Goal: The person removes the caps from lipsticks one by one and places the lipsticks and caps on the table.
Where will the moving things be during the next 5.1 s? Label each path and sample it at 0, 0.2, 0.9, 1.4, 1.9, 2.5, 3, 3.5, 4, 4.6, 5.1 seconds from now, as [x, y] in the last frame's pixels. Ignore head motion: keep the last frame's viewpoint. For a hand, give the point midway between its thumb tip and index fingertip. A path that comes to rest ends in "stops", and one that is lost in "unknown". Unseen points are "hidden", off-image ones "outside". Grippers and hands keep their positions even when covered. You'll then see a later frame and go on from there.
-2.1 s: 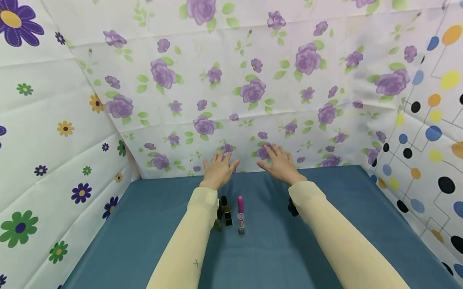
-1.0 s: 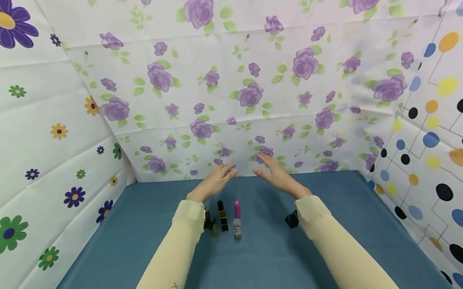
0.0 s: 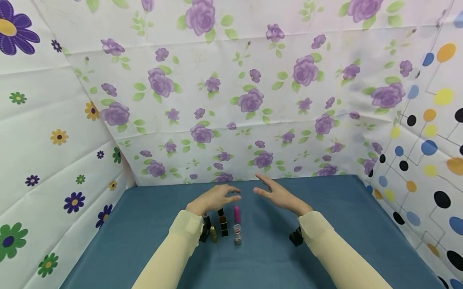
pink lipstick cap: [237, 211] [237, 211] [237, 211] [237, 211] [239, 214] [239, 214] [241, 214] [242, 212] [243, 209] [247, 204] [249, 199]
pink lipstick base: [238, 220] [238, 220] [238, 220] [238, 220] [239, 221] [239, 220] [241, 220] [242, 219] [245, 215] [248, 209] [250, 208]
left hand: [239, 194] [239, 196] [242, 205] [242, 208] [242, 210] [240, 213] [239, 212] [240, 209] [243, 205] [246, 203] [250, 195]
right hand: [251, 180] [251, 182] [251, 191] [251, 194] [254, 195] [254, 196] [252, 198] [249, 202] [246, 203] stops

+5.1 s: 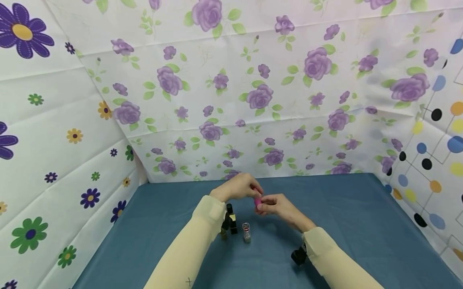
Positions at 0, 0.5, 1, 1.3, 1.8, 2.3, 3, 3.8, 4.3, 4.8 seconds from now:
pink lipstick cap: [258, 198] [257, 189] [258, 188] [258, 186] [258, 184] [258, 183] [251, 169] [259, 173] [269, 177] [283, 186]
pink lipstick base: [258, 207] [258, 201] [259, 200] [259, 199] [259, 196] [259, 196] [262, 199] [273, 192] [285, 190] [295, 190]
left hand: [258, 194] [261, 185] [262, 183] [261, 180] [261, 177] [261, 177] [251, 161] [262, 169] [273, 177] [285, 182]
right hand: [253, 203] [252, 200] [253, 197] [252, 197] [253, 194] [253, 194] [257, 202] [267, 192] [279, 191] [287, 193]

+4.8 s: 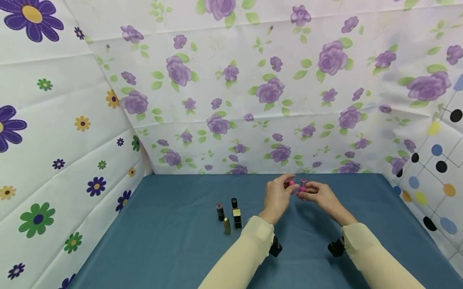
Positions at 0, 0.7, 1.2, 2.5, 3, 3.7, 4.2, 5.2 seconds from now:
pink lipstick cap: [291, 183] [297, 197] [297, 201] [299, 202] [300, 206] stops
pink lipstick base: [302, 188] [310, 194] [310, 199] [310, 202] stops
left hand: [293, 180] [299, 195] [299, 199] [300, 200] [303, 181] [278, 174] [265, 185] [258, 210]
right hand: [294, 190] [302, 197] [304, 201] [303, 203] [305, 186] [293, 171] [283, 183] [264, 204]

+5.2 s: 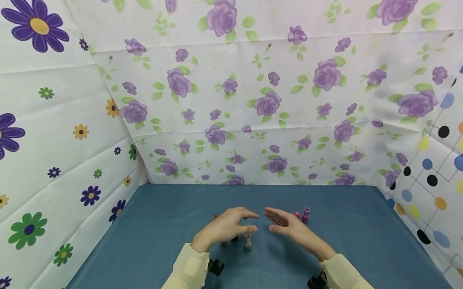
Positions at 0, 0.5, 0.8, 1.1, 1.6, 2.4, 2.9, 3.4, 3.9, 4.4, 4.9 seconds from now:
clear lipstick cap: [247, 238] hidden hidden hidden [251, 238] [258, 233] [260, 219] [264, 208] [261, 203] [258, 200] [257, 201]
metallic lipstick base: [247, 245] [247, 245] [249, 246] [250, 246] [252, 247] [258, 242] [259, 229] [264, 219] [261, 223] [264, 221] [267, 219]
left hand: [256, 221] [256, 233] [254, 235] [253, 236] [252, 236] [260, 224] [263, 204] [265, 193] [259, 189] [256, 187] [255, 188]
right hand: [261, 214] [261, 220] [259, 223] [256, 226] [254, 231] [253, 239] [253, 222] [258, 212] [255, 222] [258, 221] [261, 219]

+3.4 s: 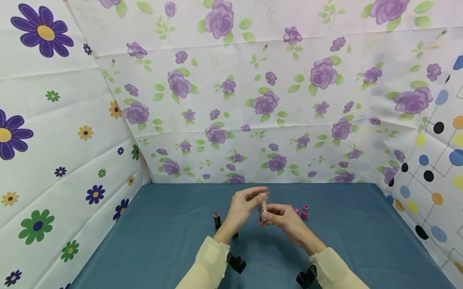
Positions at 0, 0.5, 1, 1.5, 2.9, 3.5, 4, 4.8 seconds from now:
clear lipstick cap: [263, 205] [259, 200] [257, 197] [256, 198] [288, 212] [296, 213] [298, 218] [300, 225]
metallic lipstick base: [263, 215] [260, 219] [263, 218] [266, 216] [299, 207] [305, 207] [307, 212] [309, 220]
left hand: [263, 190] [258, 187] [255, 184] [253, 185] [286, 203] [293, 206] [295, 211] [300, 214]
right hand: [257, 209] [254, 219] [257, 218] [260, 216] [291, 209] [297, 209] [300, 215] [302, 223]

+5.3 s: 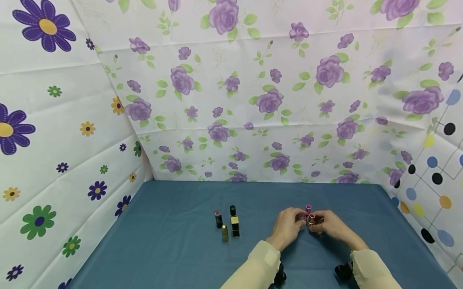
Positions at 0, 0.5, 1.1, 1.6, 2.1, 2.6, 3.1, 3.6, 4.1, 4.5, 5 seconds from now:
left hand: [302, 215] [302, 214] [300, 210] [296, 208] [290, 203] [282, 198] [272, 193] [259, 185] [250, 188] [247, 196] [243, 209]
right hand: [304, 224] [305, 223] [312, 214] [312, 200] [305, 196] [295, 197] [282, 201] [275, 206] [268, 206] [264, 209] [260, 212]

